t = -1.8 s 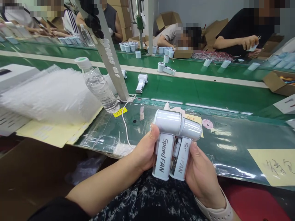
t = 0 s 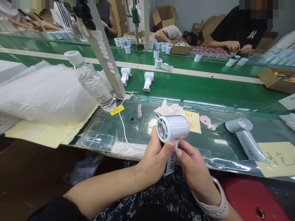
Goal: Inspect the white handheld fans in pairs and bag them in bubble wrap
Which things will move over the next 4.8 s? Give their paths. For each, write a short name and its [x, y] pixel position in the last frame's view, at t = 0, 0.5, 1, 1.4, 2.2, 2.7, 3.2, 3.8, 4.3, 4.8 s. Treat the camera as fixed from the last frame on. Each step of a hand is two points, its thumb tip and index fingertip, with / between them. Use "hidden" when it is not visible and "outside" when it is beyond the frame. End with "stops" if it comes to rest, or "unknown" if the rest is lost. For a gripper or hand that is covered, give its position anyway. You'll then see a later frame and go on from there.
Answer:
white handheld fan: [172, 140] [172, 140] [172, 141] [172, 142] [171, 140] [200, 149] [216, 127] [246, 120] [250, 124] [250, 124]
white handheld fan: [125, 76] [125, 76] [125, 76] [125, 76] [125, 76] [125, 76] [125, 76] [125, 76] [125, 76] [160, 72]
white charging cable: [128, 144] [128, 144] [128, 144] [128, 144] [128, 144] [128, 144] [128, 144] [128, 144] [143, 148] [166, 136]
left hand: [172, 140]/[171, 128] [173, 143]/[172, 129] [173, 143]/[171, 129] [173, 142]/[171, 129] [168, 135]/[174, 129] [156, 120]/[161, 118] [162, 124]/[164, 124] [165, 130]/[165, 128] [161, 113]/[161, 110] [163, 78]/[160, 78]
right hand: [172, 148]/[166, 137] [172, 150]/[166, 140] [173, 149]/[165, 142] [172, 150]/[165, 142] [178, 145]/[166, 141] [194, 144]/[176, 138] [219, 131]/[221, 132] [244, 119]/[247, 113] [159, 122]/[159, 122] [155, 120]/[160, 119]

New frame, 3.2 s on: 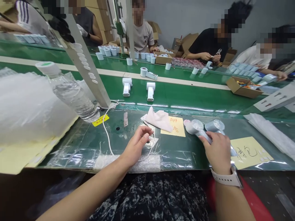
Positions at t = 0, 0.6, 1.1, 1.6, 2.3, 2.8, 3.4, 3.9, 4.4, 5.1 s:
white handheld fan: [199, 131] [222, 122] [225, 125] stops
white handheld fan: [127, 86] [127, 86] [127, 86] [144, 84] [156, 83] [138, 100] [87, 148] [106, 122] [110, 122] [110, 123]
white handheld fan: [151, 90] [151, 90] [151, 90] [151, 90] [160, 89] [146, 102] [107, 136] [129, 115] [130, 117] [130, 118]
white charging cable: [113, 155] [113, 155] [128, 161] [151, 146] [143, 121] [149, 151] [132, 172] [123, 189] [126, 187] [128, 188]
left hand: [149, 133]/[151, 133] [152, 139]/[152, 136] [147, 122]/[148, 119] [149, 87]/[147, 87] [164, 93]/[158, 91] unknown
right hand: [201, 134]/[203, 135] [219, 122]/[221, 117] [147, 131]/[147, 130] [143, 129]/[147, 127] [140, 128]/[143, 125] [150, 133]/[146, 131] [150, 130]/[147, 131] [133, 155]/[136, 160] [130, 154]/[137, 162] [137, 150]/[137, 160]

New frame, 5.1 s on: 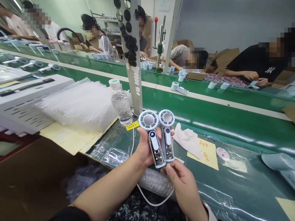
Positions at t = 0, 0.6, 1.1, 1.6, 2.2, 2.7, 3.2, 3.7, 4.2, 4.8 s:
white handheld fan: [153, 135] [154, 136] [155, 138] [184, 121] [179, 117] [180, 117] [181, 117] [180, 119] [181, 122] [181, 123]
white handheld fan: [167, 132] [168, 133] [169, 132] [207, 124] [197, 131] [198, 129] [199, 129] [195, 132] stops
white charging cable: [151, 204] [153, 204] [155, 205] [153, 195] stops
left hand: [140, 128]/[159, 138] [141, 131]/[161, 141] [142, 131]/[164, 136] [176, 125]/[177, 126] [182, 136]/[178, 124] [182, 135]/[178, 123] [181, 133]/[179, 124] [180, 130]/[178, 125] [181, 134]/[177, 128] [181, 132]/[176, 125]
right hand: [165, 166]/[163, 176] [172, 163]/[171, 175] [181, 166]/[178, 179] [194, 143]/[189, 133] [193, 138]/[189, 131] [194, 136]/[191, 132] [193, 137]/[191, 132] [192, 137]/[189, 134] [194, 136]/[190, 135] [193, 135]/[190, 133]

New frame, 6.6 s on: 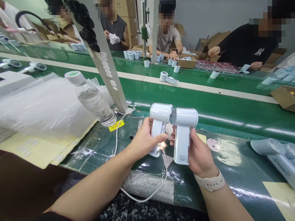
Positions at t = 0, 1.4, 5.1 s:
white handheld fan: [159, 126] [165, 128] hidden
white handheld fan: [184, 132] [193, 133] hidden
left hand: [167, 134]/[159, 123] [163, 130]/[167, 123] [98, 140]/[106, 136]
right hand: [193, 125]/[177, 129] [202, 132]/[191, 127] unknown

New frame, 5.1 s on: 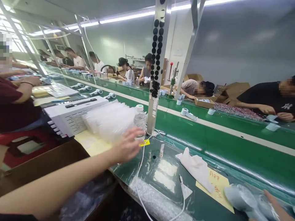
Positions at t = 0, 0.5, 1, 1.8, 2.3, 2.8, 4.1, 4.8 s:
white handheld fan: hidden hidden [274, 202] [197, 180] [189, 181] [201, 191] [192, 188] [192, 189]
bubble wrap bag: hidden [113, 119] [122, 123] [169, 154] [165, 149] [176, 153] [174, 163] [172, 162]
left hand: [139, 147]/[143, 145] [120, 132]/[119, 132] [132, 124]/[120, 126] [187, 175]/[189, 166] [181, 161]/[187, 155] [195, 190]/[202, 185] [172, 137]/[170, 139] [151, 110]/[152, 110]

